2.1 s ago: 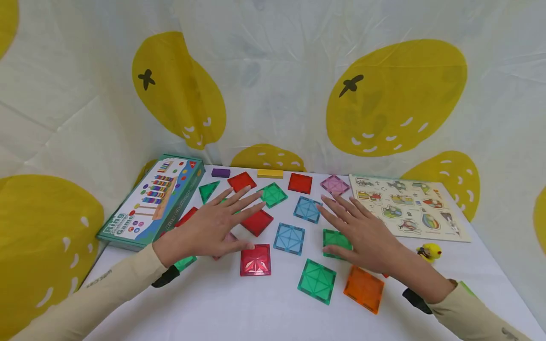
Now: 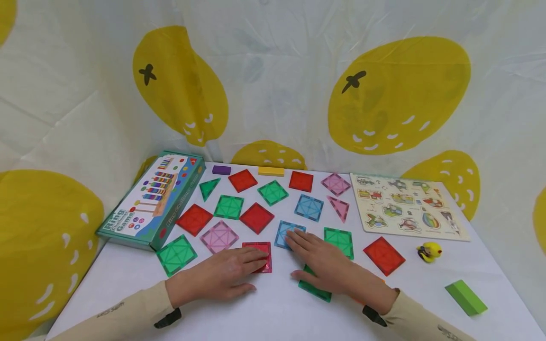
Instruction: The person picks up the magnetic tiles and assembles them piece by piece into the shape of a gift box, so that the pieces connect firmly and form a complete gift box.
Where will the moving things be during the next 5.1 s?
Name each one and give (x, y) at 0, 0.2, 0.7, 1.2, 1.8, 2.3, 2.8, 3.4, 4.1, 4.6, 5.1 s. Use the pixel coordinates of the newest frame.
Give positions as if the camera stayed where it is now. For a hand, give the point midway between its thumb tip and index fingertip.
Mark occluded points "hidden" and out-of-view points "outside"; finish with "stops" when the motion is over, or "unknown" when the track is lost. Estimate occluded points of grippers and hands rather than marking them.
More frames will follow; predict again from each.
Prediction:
red square magnetic tile: (257, 258) (257, 257) (256, 254) (256, 254) (257, 254) (257, 253) (256, 255) (251, 265) (247, 275) (249, 277) (258, 277)
light blue square magnetic tile: (290, 236) (291, 236) (288, 243) (285, 253) (286, 253) (285, 254) (285, 254) (282, 267) (278, 278) (280, 282) (289, 283)
green square magnetic tile: (317, 281) (317, 281) (317, 281) (317, 281) (317, 281) (317, 281) (315, 280) (318, 270) (311, 256) (301, 245) (290, 245)
left hand: (267, 280) (266, 280) (265, 274) (264, 276) (271, 282) (272, 282) (270, 285) (264, 298) (261, 309) (262, 312) (271, 313)
right hand: (293, 260) (290, 259) (287, 269) (285, 279) (288, 280) (301, 279) (306, 280) (315, 274) (307, 261) (297, 251) (286, 253)

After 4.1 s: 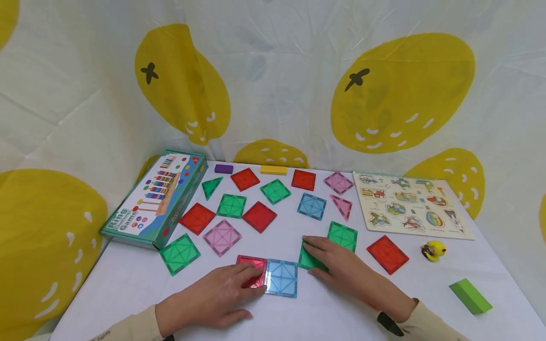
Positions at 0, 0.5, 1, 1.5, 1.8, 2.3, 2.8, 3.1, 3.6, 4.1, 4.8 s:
red square magnetic tile: (251, 274) (253, 276) (261, 277) (264, 278) (264, 280) (263, 284) (263, 284) (263, 284) (263, 284) (263, 284) (261, 299)
light blue square magnetic tile: (282, 278) (283, 281) (293, 282) (295, 283) (296, 285) (296, 288) (296, 288) (296, 288) (296, 288) (296, 288) (297, 300)
green square magnetic tile: (315, 255) (305, 244) (293, 244) (294, 250) (296, 252) (296, 254) (296, 254) (296, 254) (296, 254) (296, 254) (294, 264)
red square magnetic tile: (259, 217) (259, 217) (259, 217) (259, 217) (259, 217) (259, 217) (260, 216) (261, 223) (263, 240) (264, 251) (264, 263)
left hand: (264, 308) (266, 311) (275, 312) (278, 313) (280, 312) (276, 248) (278, 228) (277, 239) (278, 261) (278, 275) (276, 289)
right hand: (310, 260) (300, 250) (289, 253) (288, 261) (290, 264) (289, 267) (290, 267) (290, 267) (291, 267) (290, 267) (287, 278)

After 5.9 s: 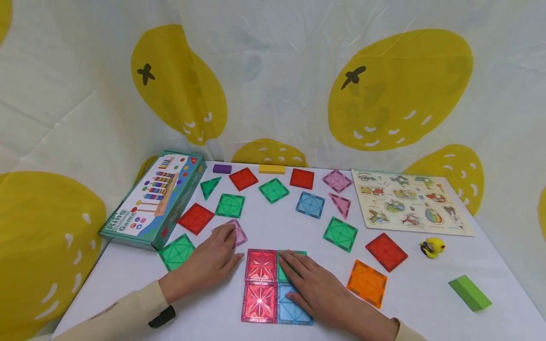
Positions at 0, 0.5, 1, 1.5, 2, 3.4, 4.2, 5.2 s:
pink square magnetic tile: (229, 236) (247, 232) (262, 232) (277, 230) (287, 236) stops
green square magnetic tile: (229, 206) (229, 206) (229, 206) (229, 206) (229, 206) (229, 206) (234, 207) (262, 234)
left hand: (245, 247) (261, 246) (274, 246) (290, 244) (294, 246) (275, 229) (248, 219) (274, 249)
right hand: (285, 281) (285, 281) (284, 281) (286, 281) (285, 281) (289, 268) stops

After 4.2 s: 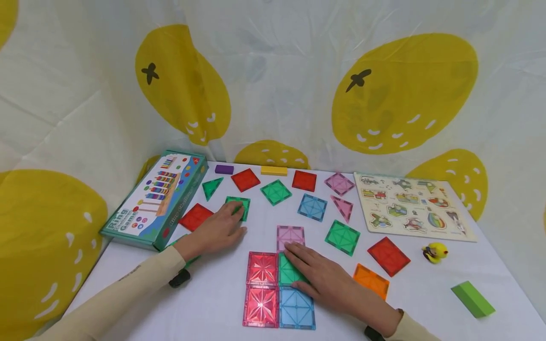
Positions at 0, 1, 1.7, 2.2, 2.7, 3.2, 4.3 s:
red square magnetic tile: (261, 306) (261, 306) (260, 308) (259, 317) stops
light blue square magnetic tile: (297, 308) (297, 308) (295, 311) (296, 319) stops
green square magnetic tile: (236, 208) (264, 236) (264, 239) (263, 245) stops
green square magnetic tile: (276, 192) (276, 192) (276, 192) (276, 192) (276, 192) (275, 193) (287, 217)
left hand: (250, 221) (275, 251) (276, 256) (275, 263) stops
right hand: (291, 271) (292, 271) (291, 272) (289, 273) (280, 216) (273, 197) (286, 227)

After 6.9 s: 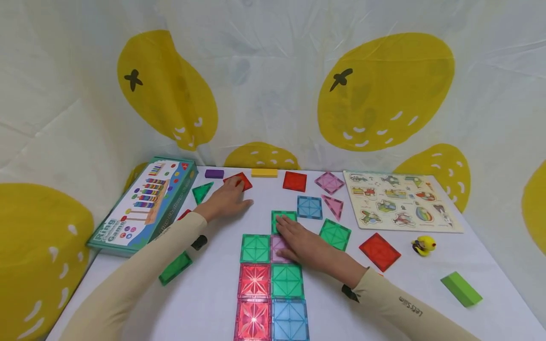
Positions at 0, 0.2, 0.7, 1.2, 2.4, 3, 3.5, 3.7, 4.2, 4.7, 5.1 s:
red square magnetic tile: (238, 183) (240, 188) (251, 208) (256, 218) stops
red square magnetic tile: (187, 218) (187, 218) (187, 218) (187, 218) (187, 218) (188, 227) (199, 230) (208, 234) (223, 243) (227, 247) (226, 247)
left hand: (252, 193) (254, 198) (264, 225) (267, 235) (271, 245) (210, 229) (207, 239) (216, 244) (232, 254) (237, 260) (220, 261)

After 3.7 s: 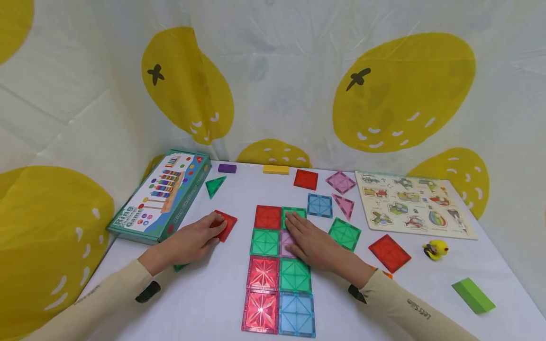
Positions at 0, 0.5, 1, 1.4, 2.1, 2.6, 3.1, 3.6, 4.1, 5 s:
red square magnetic tile: (261, 311) (261, 311) (261, 311) (261, 311) (261, 311) (261, 311) (261, 311) (261, 311) (261, 311) (252, 287)
light blue square magnetic tile: (297, 314) (297, 314) (297, 314) (297, 314) (297, 314) (297, 314) (297, 314) (297, 314) (297, 314) (285, 290)
green square magnetic tile: (295, 274) (295, 274) (295, 274) (295, 274) (295, 274) (295, 274) (295, 274) (295, 274) (295, 274) (286, 255)
red square magnetic tile: (264, 272) (264, 272) (264, 272) (264, 272) (264, 272) (264, 272) (264, 272) (264, 272) (264, 272) (256, 253)
pink square magnetic tile: (294, 243) (294, 243) (294, 243) (294, 243) (294, 243) (294, 243) (294, 243) (294, 243) (294, 243) (286, 228)
green square magnetic tile: (265, 242) (265, 242) (265, 242) (265, 242) (265, 242) (265, 242) (265, 242) (265, 242) (265, 242) (258, 227)
green square magnetic tile: (294, 219) (294, 219) (294, 219) (294, 219) (294, 219) (294, 219) (294, 219) (294, 219) (294, 219) (286, 206)
red square magnetic tile: (268, 217) (268, 217) (268, 217) (268, 217) (268, 217) (268, 217) (268, 217) (268, 217) (268, 217) (261, 204)
red square magnetic tile: (221, 225) (235, 235) (238, 240) (237, 240) (237, 240) (237, 240) (237, 240) (237, 240) (237, 240) (231, 225)
green square magnetic tile: (182, 260) (182, 260) (182, 260) (182, 260) (186, 251) (189, 258) (207, 269) (220, 276) (236, 272) (230, 252)
left hand: (227, 236) (242, 247) (247, 253) (230, 252) (196, 259) (203, 265) (219, 282) (232, 290) (246, 287) (254, 256)

